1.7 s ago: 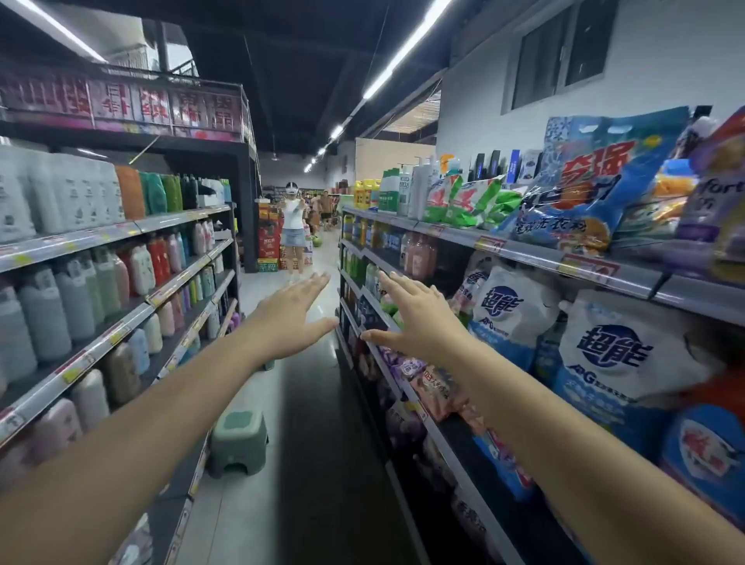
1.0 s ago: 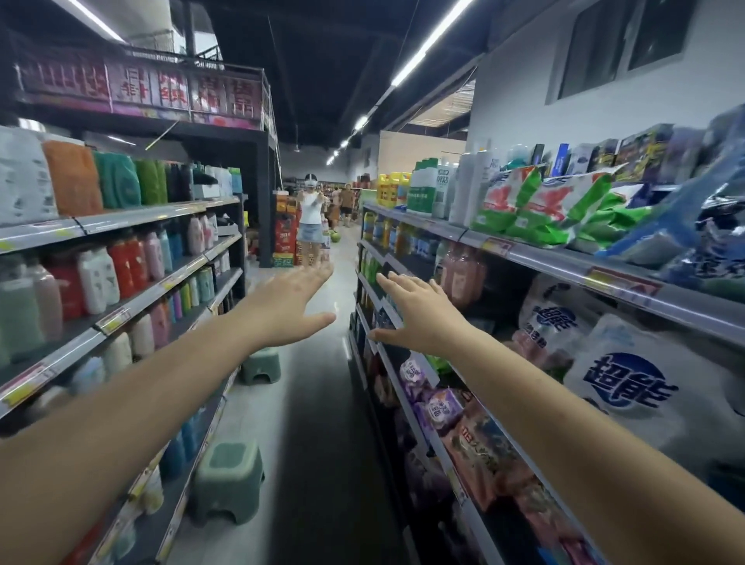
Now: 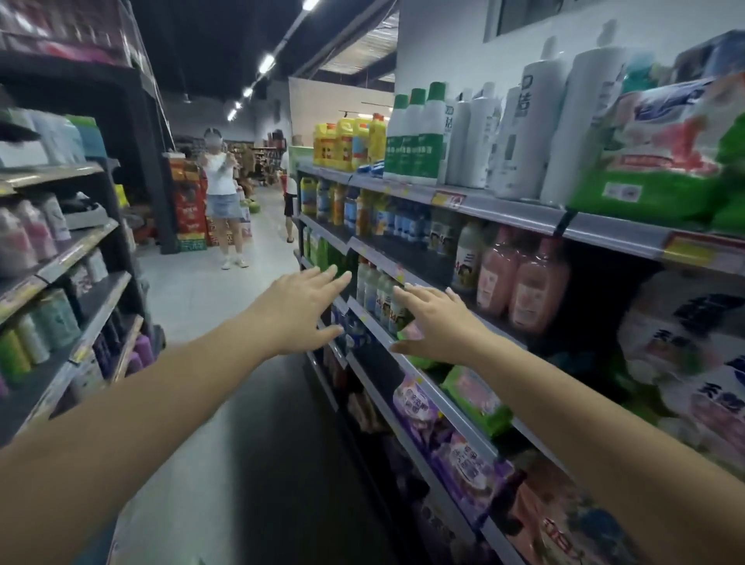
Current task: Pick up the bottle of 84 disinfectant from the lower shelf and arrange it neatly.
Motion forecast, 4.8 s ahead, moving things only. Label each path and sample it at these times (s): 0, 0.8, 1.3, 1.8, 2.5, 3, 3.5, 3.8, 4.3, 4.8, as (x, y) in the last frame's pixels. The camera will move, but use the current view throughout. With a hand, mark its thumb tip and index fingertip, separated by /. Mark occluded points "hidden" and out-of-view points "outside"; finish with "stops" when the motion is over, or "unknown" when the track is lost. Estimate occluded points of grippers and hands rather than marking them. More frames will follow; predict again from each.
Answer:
left hand: (348, 321)/(355, 262) (345, 244)/(351, 216) (349, 221)/(357, 196) (374, 227)/(383, 205) (379, 249)/(393, 232) (365, 267)/(383, 257) (362, 293)/(377, 289) (365, 294)/(381, 288) (394, 261)/(413, 249) (450, 270)/(471, 248)
right hand: (387, 345)/(390, 282) (362, 258)/(366, 229) (361, 238)/(371, 215) (376, 236)/(386, 215) (377, 250)/(394, 231) (364, 270)/(381, 251) (362, 289)/(382, 286) (370, 287)/(384, 288) (410, 255)/(423, 249) (462, 260)/(473, 257)

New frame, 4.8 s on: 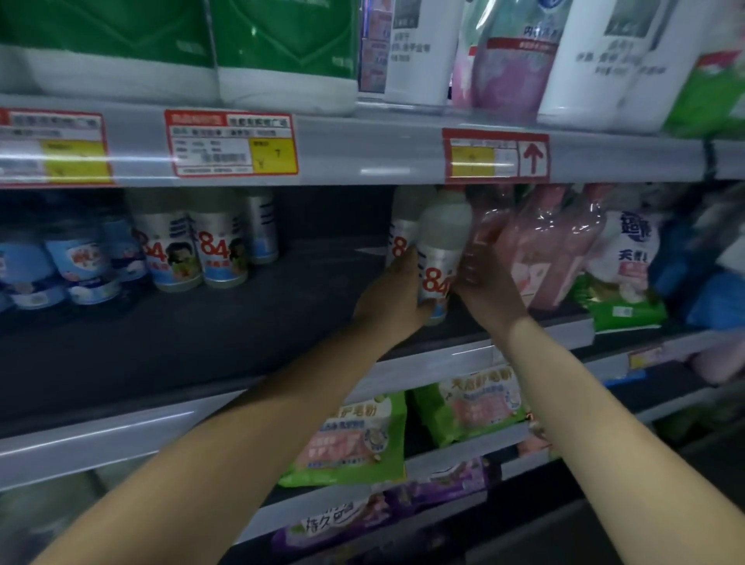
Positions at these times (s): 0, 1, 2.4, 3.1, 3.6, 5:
84 disinfectant bottle with red cap: (440, 254) (289, 241) (263, 224) stops
84 disinfectant bottle with red cap: (403, 227) (403, 227) (403, 227) (411, 232) (379, 235) (146, 247)
left hand: (440, 302)/(424, 240) (309, 257)/(285, 233) (252, 267)/(247, 265) (403, 256)/(380, 227) (377, 248)/(364, 240) (175, 298)/(136, 269)
right hand: (442, 271)/(440, 255) (307, 269)/(305, 228) (269, 281)/(274, 237) (407, 244)/(415, 229) (380, 253)/(386, 225) (174, 299)/(164, 259)

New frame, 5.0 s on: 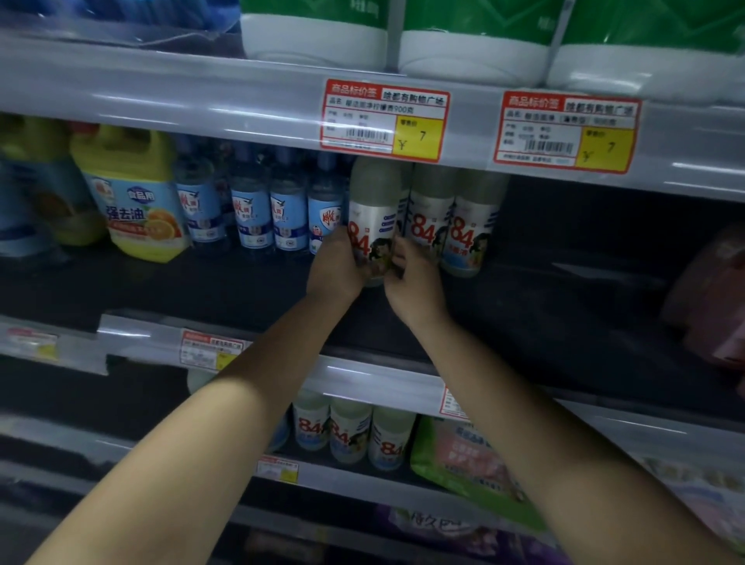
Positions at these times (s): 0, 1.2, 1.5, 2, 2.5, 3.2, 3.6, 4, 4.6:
84 disinfectant bottle with red cap: (390, 436) (390, 436) (390, 436) (390, 436) (391, 428) (384, 459) (378, 456) (397, 386) (456, 268)
left hand: (381, 269)/(358, 235) (383, 337)/(369, 276) (369, 419)/(357, 359) (363, 470)/(364, 418) (350, 471)/(362, 423) (366, 499)/(364, 441) (376, 500)/(355, 425) (390, 437)/(370, 361) (446, 306)/(442, 245)
right hand: (385, 270)/(385, 233) (388, 339)/(390, 278) (376, 420)/(381, 375) (396, 451)/(402, 424) (373, 421)/(410, 384) (356, 482)/(385, 433) (340, 490)/(376, 434) (339, 431)/(391, 340) (413, 268)/(467, 229)

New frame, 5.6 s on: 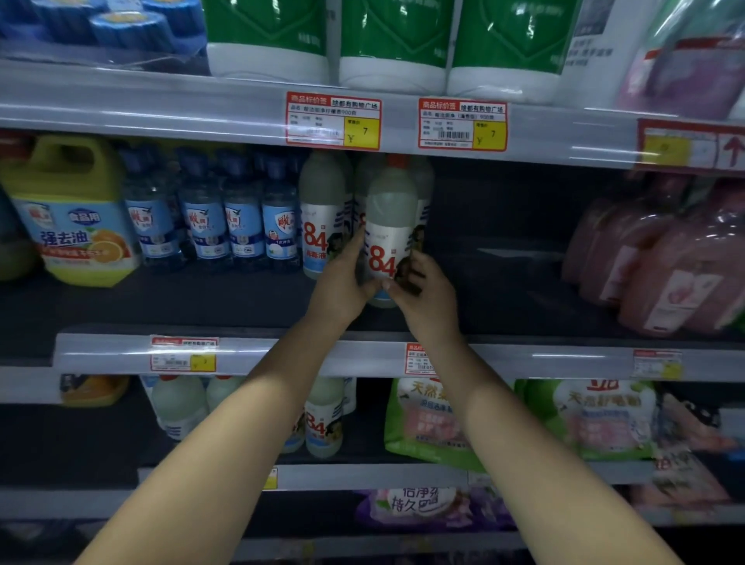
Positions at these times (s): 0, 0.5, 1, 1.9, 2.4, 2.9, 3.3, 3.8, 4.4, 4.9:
84 disinfectant bottle with red cap: (389, 231) (388, 227) (380, 221) (373, 219) (374, 219) stops
84 disinfectant bottle with red cap: (325, 416) (325, 416) (325, 416) (325, 416) (325, 416) (325, 416) (325, 416) (320, 415) (319, 418) (318, 449)
left hand: (387, 282)/(373, 230) (379, 284)/(375, 280) (370, 282)/(375, 274) (374, 282)/(377, 272) (371, 282)/(377, 275) (363, 288)/(372, 265) (333, 442)/(348, 413) (301, 440)/(308, 413) (313, 441)/(311, 408) (323, 471)/(310, 427)
right hand: (381, 280)/(402, 248) (396, 292)/(398, 280) (392, 302)/(379, 279) (384, 301)/(379, 262) (383, 303)/(378, 262) (393, 293)/(386, 252) (371, 427)/(354, 415) (318, 416)/(338, 370) (305, 427)/(323, 381) (306, 477)/(313, 409)

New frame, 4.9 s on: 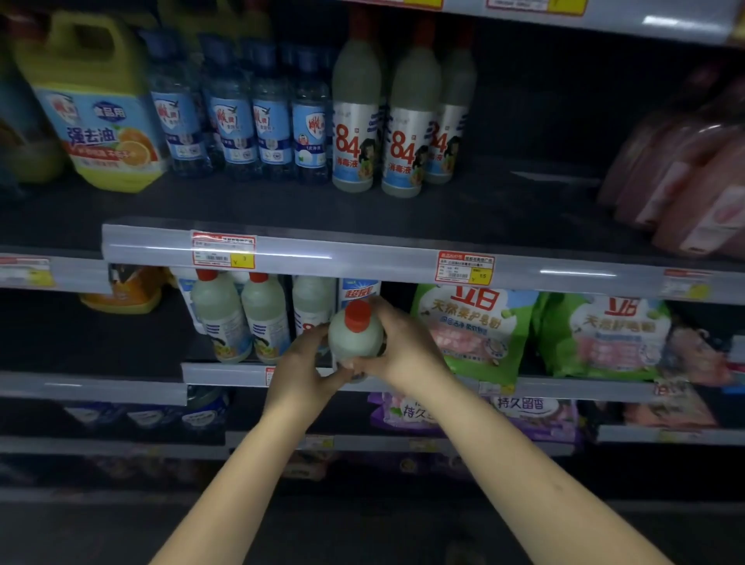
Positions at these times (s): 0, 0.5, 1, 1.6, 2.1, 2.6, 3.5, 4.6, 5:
84 disinfectant bottle with red cap: (356, 335) (418, 211) (505, 145) (488, 138) (481, 143) (471, 133) (459, 128) (457, 122) (457, 122)
left hand: (354, 363)/(342, 326) (416, 268)/(398, 217) (479, 199)/(479, 149) (480, 164)/(477, 132) (474, 216)/(462, 176) (448, 193)/(443, 188) (448, 195)/(449, 168) (450, 198)/(445, 157) (351, 321)/(352, 286)
right hand: (341, 363)/(347, 307) (381, 253)/(397, 158) (463, 172)/(521, 96) (469, 151)/(501, 97) (456, 203)/(483, 181) (458, 189)/(484, 165) (453, 196)/(456, 158) (455, 196)/(462, 150) (355, 315)/(350, 281)

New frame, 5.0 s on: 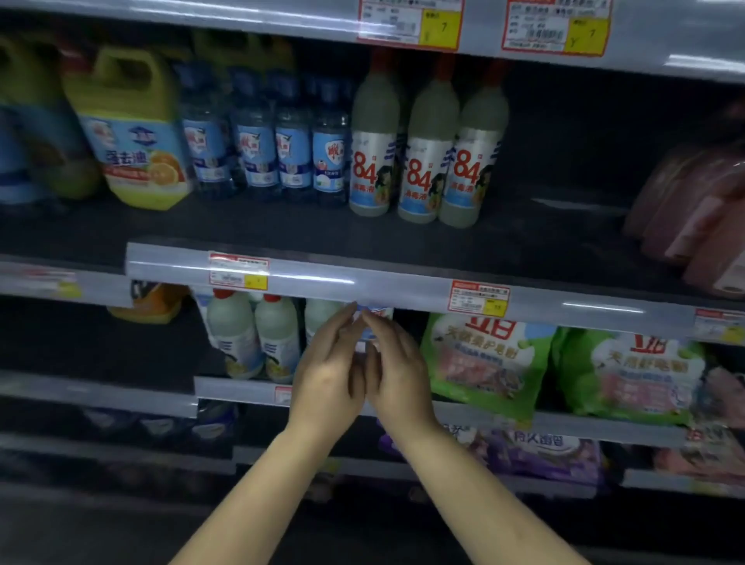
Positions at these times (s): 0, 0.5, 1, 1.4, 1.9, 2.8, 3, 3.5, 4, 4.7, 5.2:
84 disinfectant bottle with red cap: (319, 319) (322, 336) (324, 330) (323, 351) (329, 278) (387, 172) (385, 163) (383, 167) (367, 162) (367, 160) (367, 154)
left hand: (359, 349)/(362, 312) (312, 355)/(312, 329) (322, 350)/(308, 317) (333, 375)/(318, 338) (350, 323)/(328, 253) (394, 204)/(380, 150) (388, 189)/(379, 146) (393, 242)/(371, 200) (373, 225)/(352, 193) (371, 220)/(352, 188) (376, 212)/(355, 173)
right hand: (363, 343)/(360, 308) (317, 326)/(336, 300) (308, 338)/(326, 308) (310, 373)/(320, 326) (303, 307)/(322, 225) (360, 189)/(387, 132) (362, 170)/(396, 114) (363, 220)/(386, 193) (373, 227)/(375, 193) (376, 236)/(382, 193) (379, 238)/(388, 185)

